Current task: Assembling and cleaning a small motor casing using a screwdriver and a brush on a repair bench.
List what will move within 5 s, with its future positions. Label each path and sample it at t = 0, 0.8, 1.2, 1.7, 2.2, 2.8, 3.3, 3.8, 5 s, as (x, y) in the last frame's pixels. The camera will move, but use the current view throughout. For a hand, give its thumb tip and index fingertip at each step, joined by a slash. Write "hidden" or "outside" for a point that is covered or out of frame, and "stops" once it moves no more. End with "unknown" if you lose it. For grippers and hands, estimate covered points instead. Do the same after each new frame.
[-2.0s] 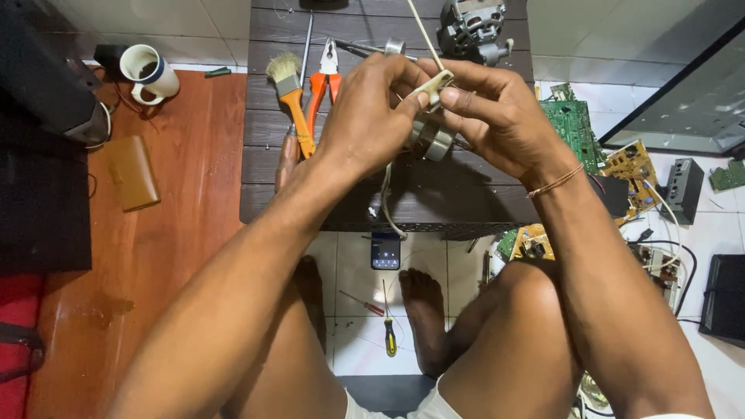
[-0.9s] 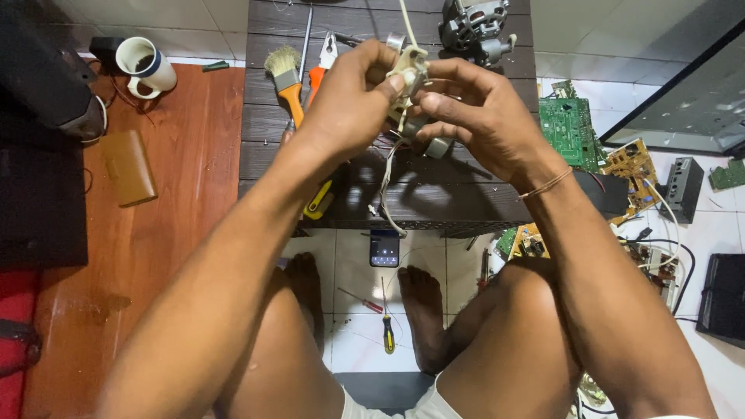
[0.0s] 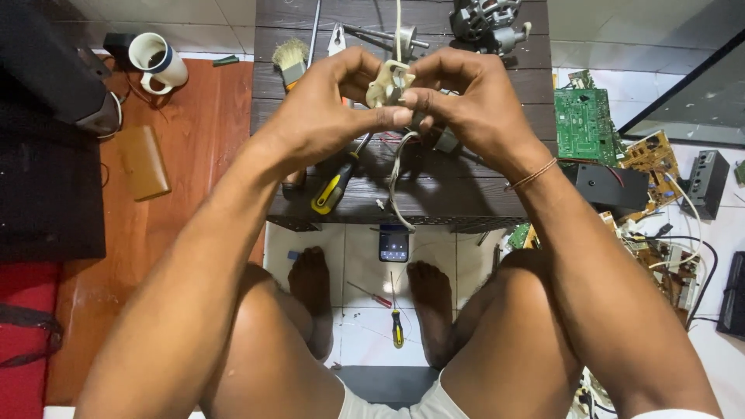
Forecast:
small metal motor with cream gearbox and wires: (435, 132) (424, 102) (414, 102) (417, 103) (450, 98) (447, 100) stops
cream plastic gearbox cover with white cord: (390, 85) (375, 85) (377, 87) (382, 87) (391, 74) (396, 83) (397, 90) (402, 92) (409, 90)
left hand: (405, 125)/(390, 91) (375, 104)/(364, 93) (375, 101)/(369, 86) (382, 104)/(378, 89) (396, 90)/(392, 85) (400, 97)/(398, 93) (398, 103)/(399, 95) (406, 113)/(399, 100) (405, 106)/(392, 83)
right hand: (404, 101)/(405, 87) (400, 133)/(417, 76) (407, 139)/(418, 73) (441, 120)/(411, 72) (479, 99)/(444, 68) (475, 98)/(442, 75) (473, 101)/(440, 77) stops

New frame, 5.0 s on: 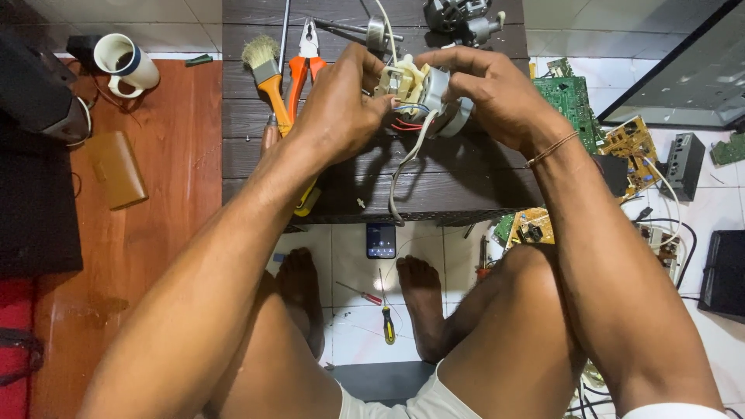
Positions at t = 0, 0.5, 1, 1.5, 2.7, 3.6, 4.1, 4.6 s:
cream plastic gearbox cover with white cord: (393, 83) (395, 82) (396, 80) (367, 92) (368, 111) stops
paintbrush with orange handle: (270, 81) (270, 81) (270, 81) (270, 81) (270, 81) (269, 60) (370, 69) (397, 73)
left hand: (390, 98)/(376, 76) (392, 98)/(381, 75) (390, 98)/(383, 70) (359, 106)/(353, 82) (322, 89)/(319, 71) (249, 94)/(252, 94) (358, 72)/(353, 58) (400, 62)/(383, 68)

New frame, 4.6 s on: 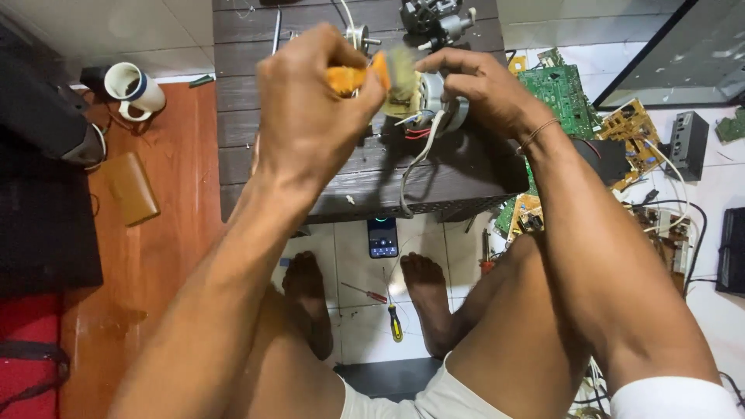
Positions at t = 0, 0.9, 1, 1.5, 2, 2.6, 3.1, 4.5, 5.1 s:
small metal motor with cream gearbox and wires: (428, 99) (421, 97) (418, 101) (413, 95) (420, 98) (421, 102) (430, 99) stops
paintbrush with orange handle: (372, 76) (362, 68) (332, 51) (326, 62) (355, 65) (371, 66) (381, 76) (367, 89) (394, 119)
left hand: (377, 65)/(361, 72) (365, 64)/(349, 61) (339, 49)/(323, 55) (326, 46)/(321, 61) (351, 49)/(342, 60) (373, 47)/(355, 58) (391, 54)/(370, 66) (367, 75)/(350, 83) (399, 114)/(387, 115)
right hand: (453, 93)/(418, 73) (444, 91)/(410, 71) (445, 97)/(408, 75) (439, 93)/(403, 70) (445, 94)/(405, 70) (445, 95)/(411, 74) (452, 93)/(418, 70) stops

